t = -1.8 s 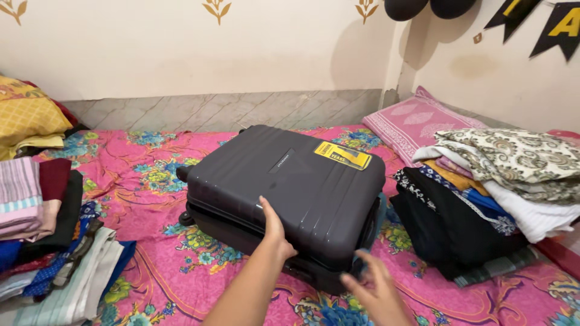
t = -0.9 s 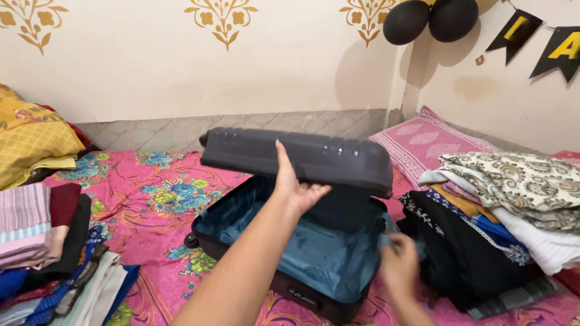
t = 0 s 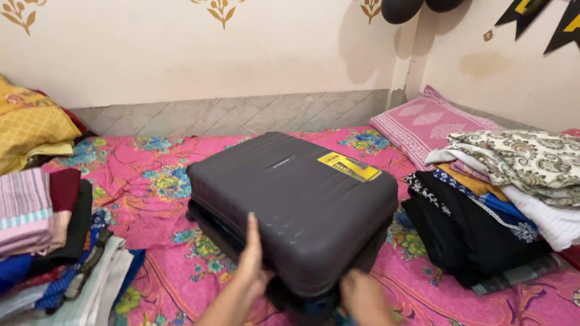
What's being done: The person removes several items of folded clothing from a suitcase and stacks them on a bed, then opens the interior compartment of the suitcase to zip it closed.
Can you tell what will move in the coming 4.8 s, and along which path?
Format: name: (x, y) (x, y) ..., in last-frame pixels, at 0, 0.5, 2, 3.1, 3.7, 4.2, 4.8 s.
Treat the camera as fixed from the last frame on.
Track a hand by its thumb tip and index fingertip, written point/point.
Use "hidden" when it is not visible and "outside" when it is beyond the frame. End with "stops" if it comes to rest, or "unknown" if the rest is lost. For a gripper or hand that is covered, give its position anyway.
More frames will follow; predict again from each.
dark grey hard-shell suitcase: (290, 210) (293, 222) (300, 223) (288, 230) (311, 214) (323, 215) (328, 222)
left hand: (252, 216)/(275, 233) (272, 228)/(228, 241) (260, 231)/(241, 230) (194, 240)/(213, 246) (206, 196)/(177, 208) (230, 208)/(208, 209) (226, 231)/(193, 232)
right hand: (346, 275)/(353, 282) (406, 211)/(399, 216) (408, 232)/(404, 227) (233, 292)/(242, 232) (383, 274)/(375, 219) (431, 298)/(440, 281) (446, 305)/(452, 304)

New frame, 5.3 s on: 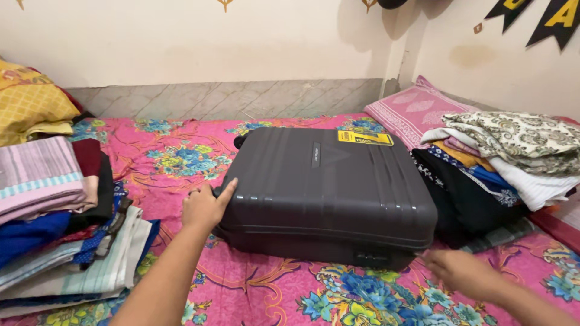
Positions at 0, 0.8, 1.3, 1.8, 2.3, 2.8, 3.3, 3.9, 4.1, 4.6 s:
dark grey hard-shell suitcase: (324, 190) (326, 189) (307, 193) (316, 198) (313, 197) (303, 188) (308, 189) (314, 194) (310, 196) (309, 189)
left hand: (237, 185)/(209, 191) (225, 195)/(211, 208) (275, 246)/(244, 262) (209, 233)/(211, 239) (241, 268)/(230, 274) (257, 274)/(262, 266) (284, 237)/(254, 218) (299, 251)/(283, 220) (296, 270)/(286, 225) (201, 215)/(199, 212)
right hand: (429, 266)/(430, 269) (391, 251)/(428, 227) (374, 190)/(402, 179) (312, 172)/(338, 154) (316, 285)/(294, 237) (301, 240)/(289, 214) (305, 224)/(292, 196) (307, 231)/(295, 204) (313, 236)/(299, 210) (276, 162)/(283, 152)

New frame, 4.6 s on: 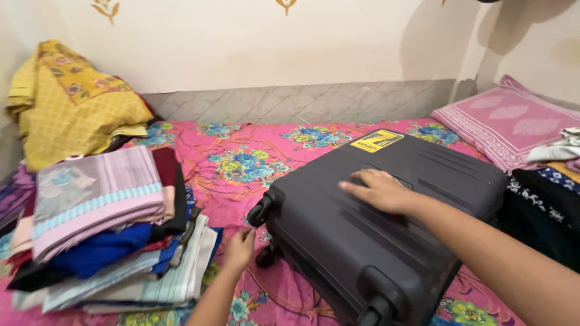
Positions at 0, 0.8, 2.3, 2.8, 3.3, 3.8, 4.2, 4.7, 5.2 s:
dark grey hard-shell suitcase: (381, 222) (380, 226) (394, 249) (379, 217) (371, 210) (378, 219) (373, 211) (376, 214) (375, 216)
left hand: (255, 232)/(252, 228) (261, 218)/(259, 208) (307, 298)/(301, 293) (275, 249)/(272, 248) (260, 262)/(260, 255) (279, 302)/(276, 304) (280, 300)/(274, 308) (337, 305)/(259, 231) (322, 282)/(257, 225)
right hand: (344, 190)/(349, 175) (342, 204)/(352, 179) outside/(408, 294) (358, 315)/(336, 246) (316, 286)/(294, 221) (309, 291)/(310, 234) (295, 286)/(286, 303) (315, 302)/(313, 312) (387, 281)/(387, 288)

